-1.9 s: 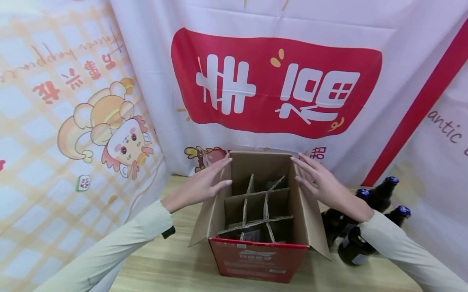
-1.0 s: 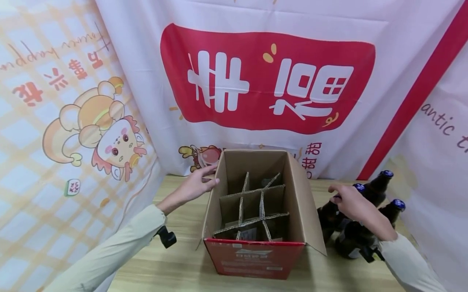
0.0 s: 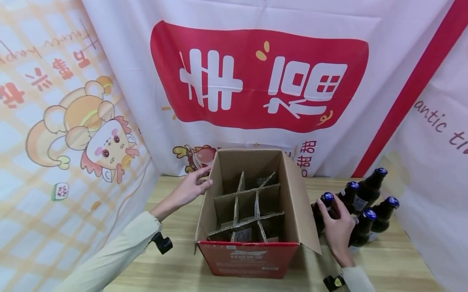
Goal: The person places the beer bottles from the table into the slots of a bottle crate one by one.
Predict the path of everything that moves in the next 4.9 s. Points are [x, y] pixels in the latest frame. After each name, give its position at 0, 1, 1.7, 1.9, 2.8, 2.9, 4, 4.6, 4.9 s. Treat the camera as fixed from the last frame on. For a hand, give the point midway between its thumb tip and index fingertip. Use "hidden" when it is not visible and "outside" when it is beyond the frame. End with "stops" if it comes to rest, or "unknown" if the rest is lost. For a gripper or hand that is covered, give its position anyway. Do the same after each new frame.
brown beer bottle with blue cap: [320, 214] [323, 209] [337, 196] [340, 189] [310, 157] [303, 155] [237, 165] [226, 164] [226, 168]
right hand: [320, 197] [328, 187] [353, 161] [355, 154] [320, 117] [307, 115] [238, 132] [223, 134] [220, 142]

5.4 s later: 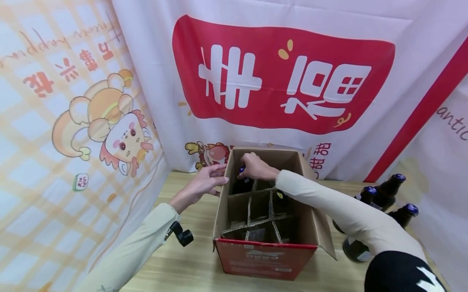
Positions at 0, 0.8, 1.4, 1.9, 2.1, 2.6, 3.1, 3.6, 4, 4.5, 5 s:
brown beer bottle with blue cap: [354, 208] [354, 208] [354, 208] [354, 208] [354, 208] [354, 208] [354, 208] [361, 211] [349, 200] [341, 194] [341, 193]
right hand: [237, 173] [236, 168] [258, 152] [279, 151] [287, 150] [307, 152] [331, 169] [360, 189] [348, 179] [338, 175] [338, 171]

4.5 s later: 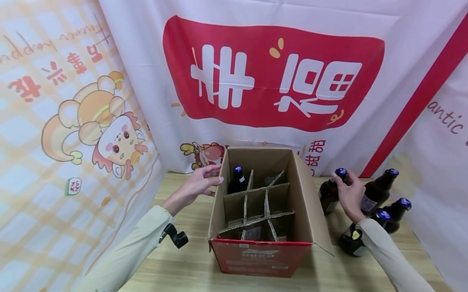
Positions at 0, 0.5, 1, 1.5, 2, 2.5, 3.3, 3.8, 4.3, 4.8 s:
brown beer bottle with blue cap: [331, 192] [329, 191] [332, 186] [337, 168] [332, 149] [296, 143] [266, 158] [261, 167] [261, 177] [261, 180]
right hand: [332, 172] [332, 168] [337, 152] [345, 131] [343, 109] [308, 103] [266, 123] [254, 142] [258, 166] [257, 171]

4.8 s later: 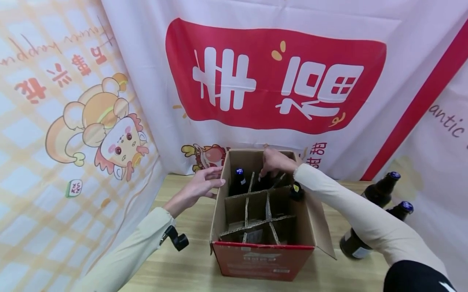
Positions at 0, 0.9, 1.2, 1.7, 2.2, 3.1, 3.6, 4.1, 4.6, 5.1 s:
brown beer bottle with blue cap: [357, 242] [357, 242] [357, 242] [357, 242] [345, 220] [330, 193] [329, 192] [332, 196] [337, 194] [341, 181]
right hand: [259, 173] [267, 156] [278, 155] [312, 166] unknown

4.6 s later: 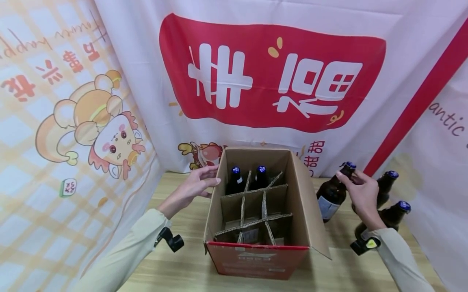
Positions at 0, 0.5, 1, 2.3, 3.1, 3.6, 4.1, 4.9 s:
brown beer bottle with blue cap: [333, 195] [337, 182] [332, 165] [254, 181] [233, 185] [233, 190] [231, 203] [230, 213]
right hand: [337, 171] [338, 161] [334, 143] [248, 153] [228, 156] [221, 165] [218, 183] [222, 204]

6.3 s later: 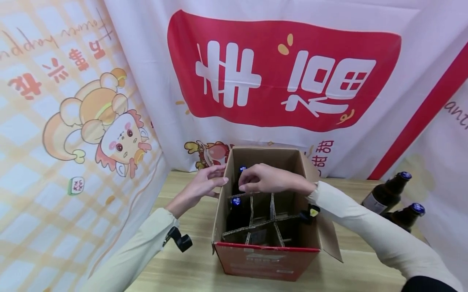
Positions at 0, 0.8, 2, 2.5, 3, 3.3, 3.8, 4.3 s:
brown beer bottle with blue cap: [402, 219] [402, 219] [402, 219] [389, 215] [379, 212] [356, 193] [349, 186] [351, 186]
right hand: [237, 190] [273, 159] [355, 176] unknown

